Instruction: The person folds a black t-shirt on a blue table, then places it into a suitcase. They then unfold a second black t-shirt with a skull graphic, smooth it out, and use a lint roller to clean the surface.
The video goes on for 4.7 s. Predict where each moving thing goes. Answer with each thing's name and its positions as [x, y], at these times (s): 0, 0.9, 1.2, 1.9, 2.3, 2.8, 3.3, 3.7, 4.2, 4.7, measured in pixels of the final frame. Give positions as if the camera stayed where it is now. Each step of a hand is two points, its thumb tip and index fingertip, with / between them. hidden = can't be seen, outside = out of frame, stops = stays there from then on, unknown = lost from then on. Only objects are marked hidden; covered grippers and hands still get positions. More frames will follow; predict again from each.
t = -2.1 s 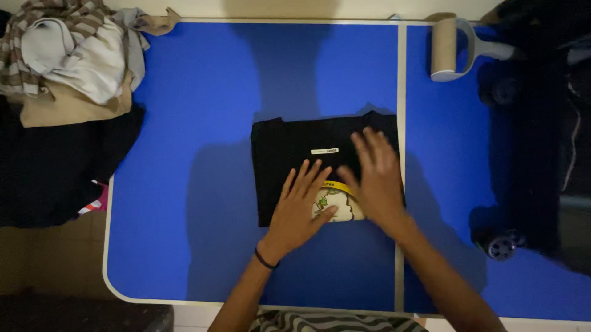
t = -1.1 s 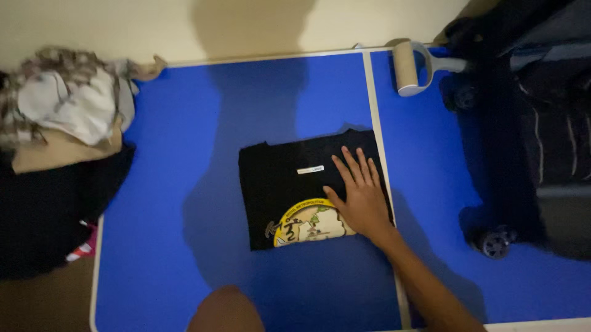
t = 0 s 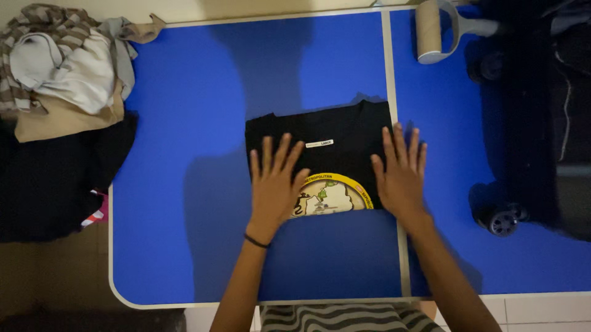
black t-shirt with round yellow print: [320, 162] [321, 161] [319, 162] [330, 172] [332, 172] [333, 177] [331, 185] [334, 187] [352, 185] [479, 184]
left hand: [304, 171]/[296, 142] [265, 162]/[256, 155] [268, 159]/[259, 147] [271, 165]/[247, 142] [309, 176]/[300, 147] [278, 183]/[261, 166] [278, 186]/[275, 169] [280, 188]/[273, 166] [286, 187]/[275, 159] [384, 185]/[371, 134]
right hand: [372, 156]/[386, 126] [383, 150]/[397, 137] [380, 148]/[397, 131] [391, 158]/[413, 138] [370, 165]/[396, 134] [390, 173]/[409, 158] [389, 175]/[406, 159] [395, 174]/[411, 159] [424, 174]/[437, 155] outside

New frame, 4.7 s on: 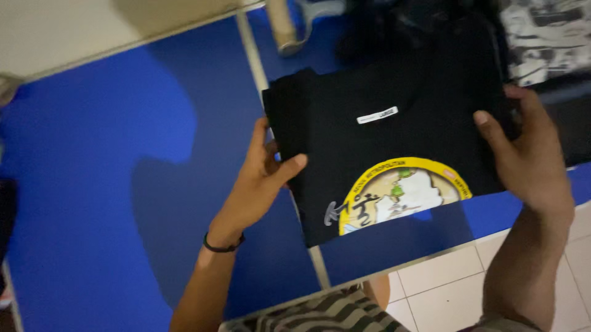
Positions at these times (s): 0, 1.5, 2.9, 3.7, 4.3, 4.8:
black t-shirt with round yellow print: [388, 138] outside hidden hidden hidden hidden
left hand: [302, 157]/[283, 111] outside [357, 164]/[364, 134] [174, 215]/[167, 195] outside outside
right hand: [480, 116]/[506, 93] outside [384, 139]/[390, 109] [176, 199]/[165, 187] [35, 217]/[23, 217] outside

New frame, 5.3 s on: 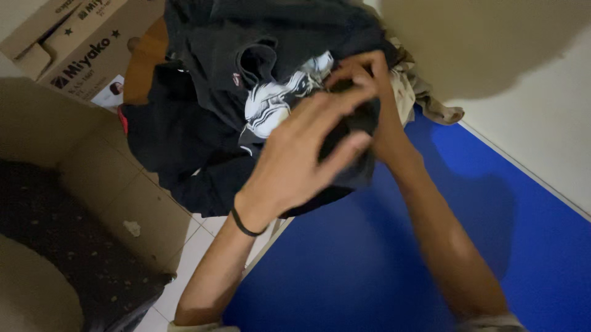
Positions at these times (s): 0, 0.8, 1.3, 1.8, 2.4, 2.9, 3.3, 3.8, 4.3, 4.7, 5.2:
black t-shirt with skull graphic: [300, 101] [405, 181] [379, 182] [386, 217] [417, 251] [449, 289] [489, 323] [496, 286] [466, 256] [514, 316] [493, 295]
left hand: [357, 142]/[355, 98] [291, 141]/[287, 127] [319, 171]/[335, 138] [375, 225]/[362, 184] [440, 287]/[456, 272] [406, 229]/[403, 205] [435, 227]/[440, 211] [424, 228]/[440, 206] [429, 311]/[433, 292] [437, 232]/[442, 210] [425, 270]/[441, 249]
right hand: [332, 111]/[331, 77] [515, 263]/[486, 270] [379, 221]/[395, 210] [514, 295]/[483, 276] [455, 274]/[456, 245] [522, 331]/[510, 304] outside outside [531, 318]/[557, 302] outside outside/[558, 323]

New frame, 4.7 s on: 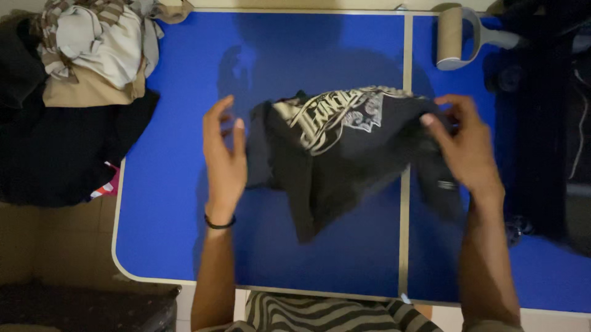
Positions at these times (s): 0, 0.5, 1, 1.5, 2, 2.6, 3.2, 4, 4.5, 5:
black t-shirt with skull graphic: [342, 148] [338, 145] [323, 146] [330, 160] [339, 165] [332, 191] [337, 154] [328, 167] [288, 178] [279, 186]
left hand: [244, 127]/[239, 108] [282, 163]/[280, 139] [267, 160]/[235, 113] [252, 144]/[234, 117] [281, 188]/[244, 134] [274, 162]/[250, 128] [200, 161]/[185, 127] [255, 193]/[250, 151] [295, 175]/[300, 140] [302, 165]/[286, 120]
right hand: [426, 127]/[438, 110] [413, 146]/[413, 132] [384, 152]/[395, 123] [415, 143]/[416, 127] [361, 180]/[365, 146] [324, 176]/[314, 150] [464, 163]/[474, 152] [476, 165]/[471, 156] [339, 231]/[319, 206] [320, 146]/[311, 127]

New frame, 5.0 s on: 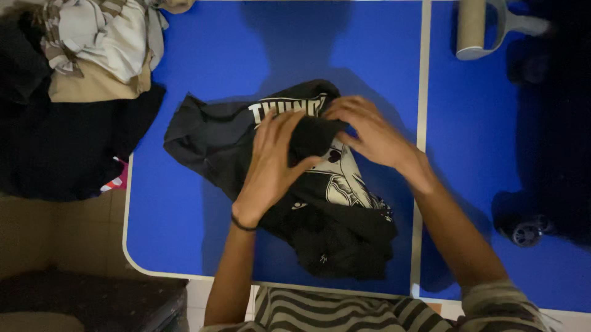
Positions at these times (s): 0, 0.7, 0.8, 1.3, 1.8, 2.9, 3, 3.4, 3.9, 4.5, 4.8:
black t-shirt with skull graphic: [291, 180] [281, 182] [280, 175] [309, 160] [323, 168] [321, 136] [324, 136] [328, 135] [330, 138] [340, 136] [335, 139]
left hand: [315, 158]/[299, 111] [233, 166]/[239, 158] [215, 166]/[220, 151] [227, 96]/[216, 96] [242, 136]/[242, 127] [243, 88]/[244, 62] [248, 93]/[253, 65] [342, 135]/[347, 108] [356, 141]/[359, 111] [357, 138]/[360, 110] [348, 134]/[351, 109]
right hand: [334, 138]/[324, 118] [274, 123]/[255, 111] [297, 108]/[286, 98] [394, 139]/[394, 117] [446, 123]/[443, 123] [471, 97]/[487, 82] [485, 108]/[514, 95] [476, 117]/[483, 106] [435, 117]/[458, 111] [507, 102]/[518, 96] [501, 123]/[527, 117]

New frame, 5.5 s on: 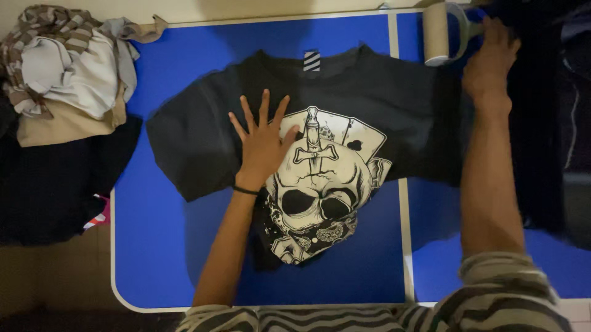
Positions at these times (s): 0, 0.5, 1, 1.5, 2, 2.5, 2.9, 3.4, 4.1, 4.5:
black t-shirt with skull graphic: [311, 149] [311, 149] [311, 151] [308, 116] [310, 126] [311, 128] [310, 137] [311, 162] [310, 161] [314, 173]
lint roller: [453, 33] [378, 89] [344, 88] stops
left hand: [297, 128]/[286, 98] [295, 126]/[284, 96] [248, 114]/[228, 90] [224, 83]/[219, 61] [269, 194]/[254, 184] [259, 200]/[238, 166] [273, 223]/[233, 178] [228, 246]/[200, 208] [213, 265]/[201, 239] [221, 270]/[208, 239]
right hand: [475, 57]/[487, 17] [407, 98]/[402, 79] [416, 107]/[439, 83] [429, 63]/[440, 42] [363, 200]/[366, 194] [348, 200]/[336, 191] [355, 207]/[355, 190] [437, 223]/[440, 213] [461, 236]/[468, 234] [449, 246]/[461, 239]

